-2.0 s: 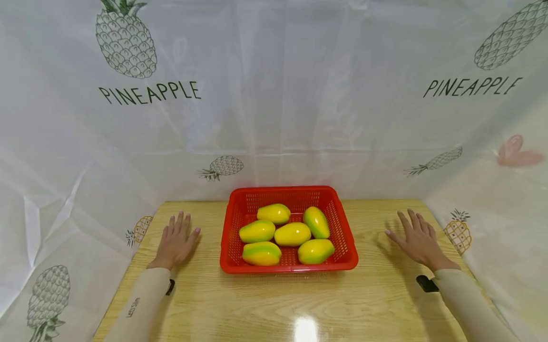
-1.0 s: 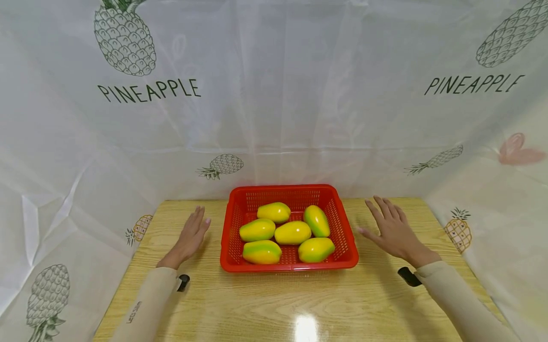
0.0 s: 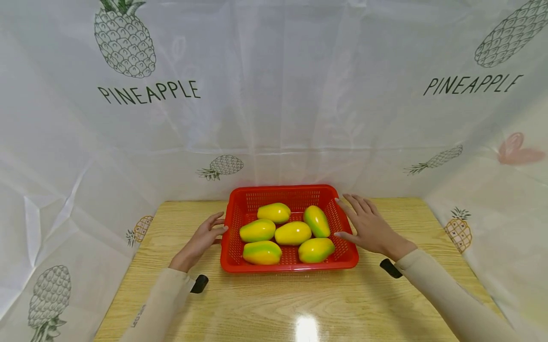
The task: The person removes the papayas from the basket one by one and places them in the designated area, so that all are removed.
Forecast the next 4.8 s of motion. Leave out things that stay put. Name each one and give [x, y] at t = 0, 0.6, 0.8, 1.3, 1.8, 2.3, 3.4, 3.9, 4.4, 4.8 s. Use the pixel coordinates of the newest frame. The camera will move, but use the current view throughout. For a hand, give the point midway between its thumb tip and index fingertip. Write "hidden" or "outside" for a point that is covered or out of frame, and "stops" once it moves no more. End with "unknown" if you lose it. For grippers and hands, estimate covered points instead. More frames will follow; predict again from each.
yellow-green papaya: [317, 221] [317, 221] [317, 221] [317, 221] [316, 222] [316, 223] [318, 215] [333, 204] [357, 207] [365, 216]
right hand: [339, 219] [331, 220] [327, 221] [319, 225] [318, 226] [317, 227] [318, 217] [336, 206] [362, 209] [371, 218]

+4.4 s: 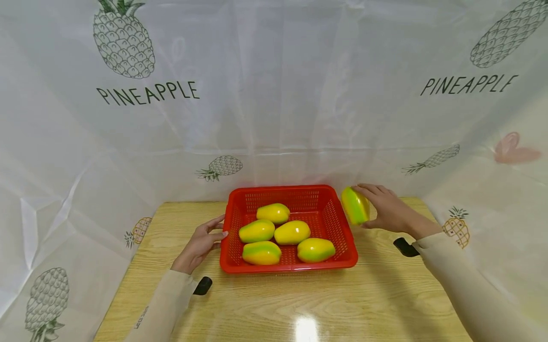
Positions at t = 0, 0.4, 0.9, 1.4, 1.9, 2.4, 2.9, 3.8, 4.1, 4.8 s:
yellow-green papaya: [355, 206] [364, 215] [366, 223] [364, 226] [364, 227] [363, 227] [358, 223] stops
right hand: [361, 209] [370, 218] [370, 227] [369, 229] [368, 231] [368, 231] [367, 230] [353, 219] [337, 226] [321, 245]

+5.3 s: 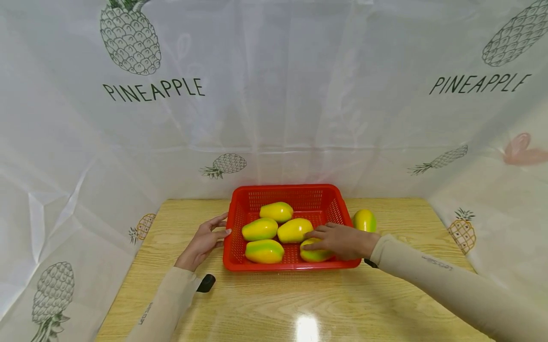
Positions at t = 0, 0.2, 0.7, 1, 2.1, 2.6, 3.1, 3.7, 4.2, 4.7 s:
yellow-green papaya: [317, 250] [316, 250] [318, 250] [318, 250] [321, 235] [344, 215] [376, 212] [390, 218] [390, 223] [388, 227]
right hand: [319, 255] [318, 254] [320, 249] [318, 248] [324, 236] [352, 220] [384, 217] [397, 222] [397, 228] [394, 231]

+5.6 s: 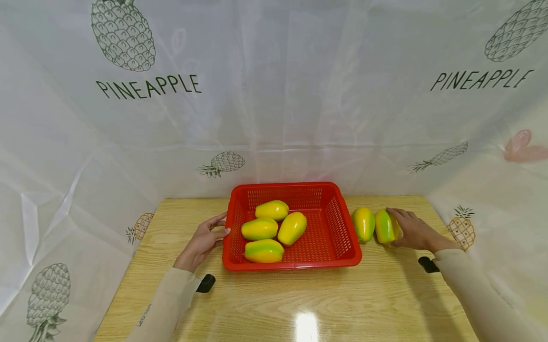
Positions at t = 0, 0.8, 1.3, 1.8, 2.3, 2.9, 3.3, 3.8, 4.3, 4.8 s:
yellow papaya: [292, 228] [292, 228] [292, 228] [292, 228] [292, 228] [292, 230] [291, 231] [291, 230] [297, 230] [311, 219]
right hand: [394, 230] [381, 218] [345, 214] [316, 221] [302, 225] [295, 232] [292, 234] [290, 234] [295, 235] [311, 226]

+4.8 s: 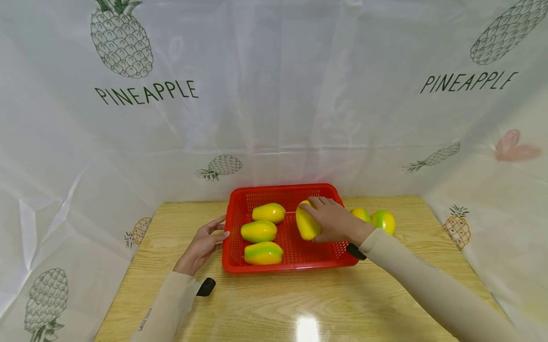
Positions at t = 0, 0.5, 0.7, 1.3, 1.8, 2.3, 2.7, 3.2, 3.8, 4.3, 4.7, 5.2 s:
yellow papaya: [308, 220] [334, 213] [347, 212] [381, 214] [400, 214] [408, 217] [409, 219] [408, 225] [406, 227] stops
right hand: [308, 227] [337, 218] [350, 218] [386, 220] [405, 221] [413, 223] [415, 226] [415, 231] [411, 234] stops

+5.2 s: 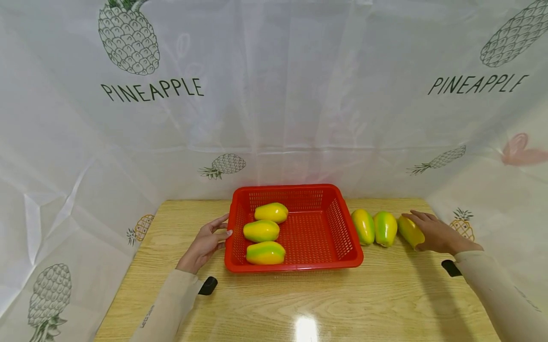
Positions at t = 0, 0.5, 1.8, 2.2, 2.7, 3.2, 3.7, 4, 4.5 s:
right hand: [415, 236] [403, 226] [304, 236] [283, 246] [268, 252] [264, 260] [266, 259] [268, 261] [271, 261]

